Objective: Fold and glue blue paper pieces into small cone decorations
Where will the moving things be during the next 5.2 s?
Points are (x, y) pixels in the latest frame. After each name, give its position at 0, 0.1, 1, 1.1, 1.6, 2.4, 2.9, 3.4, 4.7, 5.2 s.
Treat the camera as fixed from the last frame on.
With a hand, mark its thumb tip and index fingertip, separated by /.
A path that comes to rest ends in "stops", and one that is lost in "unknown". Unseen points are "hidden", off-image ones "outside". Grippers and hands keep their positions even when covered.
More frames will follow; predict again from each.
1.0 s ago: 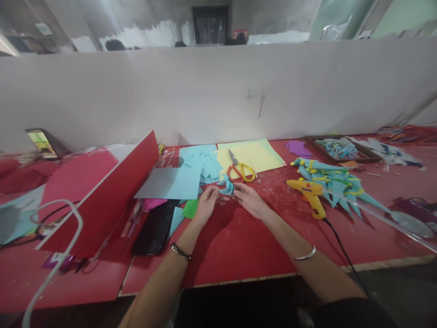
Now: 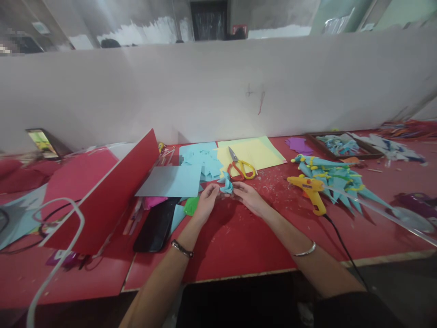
folded blue paper cluster: (227, 187) (227, 187) (227, 191) (226, 192) (224, 192) (223, 199) (228, 192) (230, 191) (228, 190) (225, 185)
left hand: (222, 186)/(220, 191) (222, 186)/(220, 191) (220, 186)/(220, 191) (220, 186)/(220, 191) (218, 186)/(218, 190) (221, 186)/(219, 192) (226, 194)/(224, 187) (225, 200)/(228, 197) (226, 198)/(223, 199) (221, 198)/(222, 201)
right hand: (232, 190)/(231, 186) (232, 191)/(231, 186) (233, 192)/(228, 188) (232, 195)/(227, 189) (230, 199)/(226, 191) (229, 200)/(229, 198) (233, 192)/(234, 193) (234, 191)/(236, 193) (234, 189)/(235, 193) (289, 218)/(293, 221)

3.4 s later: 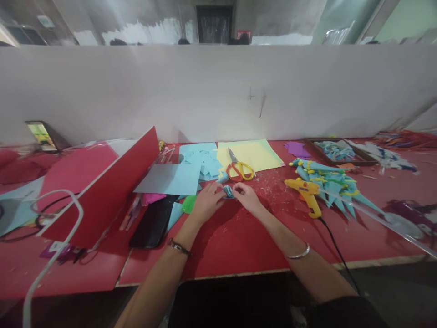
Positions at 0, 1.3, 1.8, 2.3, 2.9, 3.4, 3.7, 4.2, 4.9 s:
folded blue paper cluster: (228, 191) (226, 189) (224, 185) stops
yellow hot glue gun: (306, 190) (306, 190) (306, 190) (305, 189) (290, 165) (256, 182) stops
left hand: (223, 199)/(226, 197) (223, 197)/(221, 198) (219, 197)/(220, 200) (219, 197)/(221, 200) (216, 194)/(218, 195) (218, 193)/(218, 195) stops
right hand: (232, 191)/(234, 193) (233, 189)/(233, 192) (285, 219)/(288, 223) (305, 200)/(311, 193) (279, 177)/(285, 177) (250, 194)/(257, 192) (252, 194)/(261, 197) (254, 195)/(259, 198) (257, 196)/(260, 198)

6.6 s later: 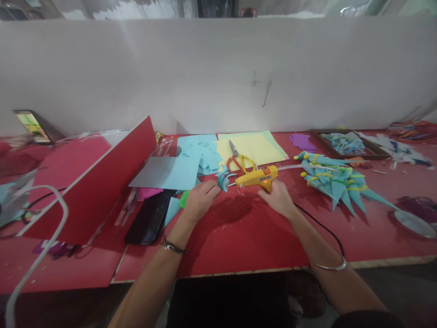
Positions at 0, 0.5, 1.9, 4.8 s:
folded blue paper cluster: (223, 181) (223, 181) (225, 182) (198, 178)
yellow hot glue gun: (259, 177) (259, 176) (260, 174) (293, 173)
left hand: (220, 189)/(219, 192) (219, 189)/(219, 193) (220, 190)/(219, 194) (203, 177)/(201, 180)

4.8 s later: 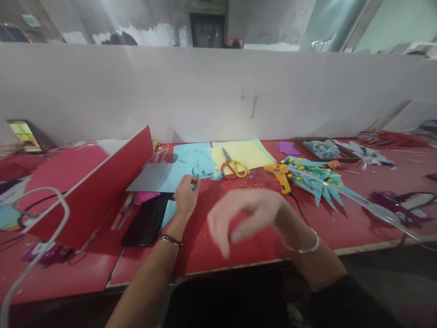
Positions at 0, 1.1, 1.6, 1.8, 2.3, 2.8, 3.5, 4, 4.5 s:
folded blue paper cluster: (195, 180) (199, 176) (205, 180) (211, 181) (213, 182) (219, 186) (221, 188) stops
folded blue paper piece: (216, 175) (218, 186) (226, 192) (230, 193) (229, 188) (229, 186) (226, 190) stops
left hand: (199, 180)/(198, 183) (202, 182)/(201, 185) (208, 185)/(207, 188) (212, 187)/(211, 190) (213, 189)/(212, 191) (218, 193)/(216, 195) stops

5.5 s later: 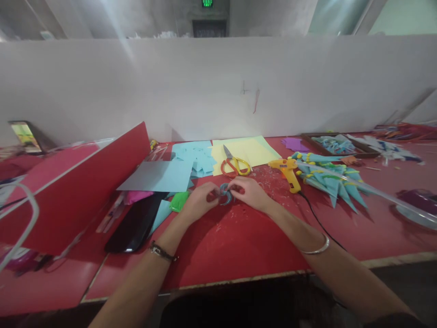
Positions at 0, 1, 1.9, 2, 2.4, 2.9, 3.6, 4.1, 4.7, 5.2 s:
folded blue paper piece: (227, 195) (227, 200) (227, 196) (227, 190) (225, 187) (225, 187) (225, 188) (225, 188) (228, 185) (226, 194)
left hand: (217, 198)/(220, 197) (224, 197)/(220, 203) (221, 195)/(220, 196) (220, 192)/(220, 191) (219, 192)/(221, 191) (220, 191)/(221, 190) (220, 191)/(221, 192) (219, 191)/(221, 191) (226, 199)/(221, 176) (220, 196)/(225, 188)
right hand: (232, 191)/(229, 192) (232, 197)/(237, 200) (231, 195)/(233, 199) (230, 193)/(231, 196) (229, 191)/(228, 193) (229, 191)/(227, 194) (230, 191)/(227, 196) (229, 192)/(227, 195) (230, 188)/(233, 193) (225, 206)/(227, 192)

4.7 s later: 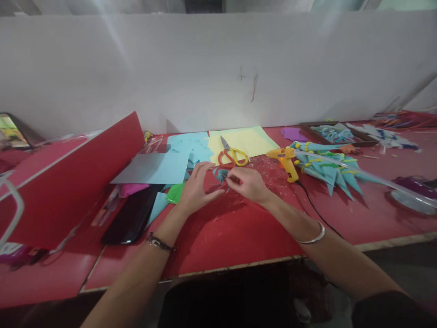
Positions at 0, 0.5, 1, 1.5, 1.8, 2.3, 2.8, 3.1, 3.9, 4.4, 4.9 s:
folded blue paper cluster: (221, 175) (217, 182) (219, 182) (218, 180) (216, 180) (219, 183) stops
folded blue paper piece: (224, 176) (222, 185) (224, 183) (225, 182) (223, 181) (224, 185) stops
left hand: (222, 189)/(217, 166) (216, 187)/(221, 178) (213, 187)/(223, 179) (212, 188)/(217, 172) (212, 191)/(215, 174) (215, 187)/(216, 173) (214, 187)/(216, 175) (213, 187)/(217, 176) (214, 187)/(219, 180) stops
right hand: (227, 179)/(230, 183) (221, 197)/(224, 183) (221, 194)/(217, 177) (221, 197)/(216, 170) (222, 193)/(218, 170) (229, 172)/(220, 168) (228, 175)/(227, 178) (233, 167)/(224, 170) (231, 170)/(230, 174) (234, 174)/(225, 171) (232, 166)/(235, 172)

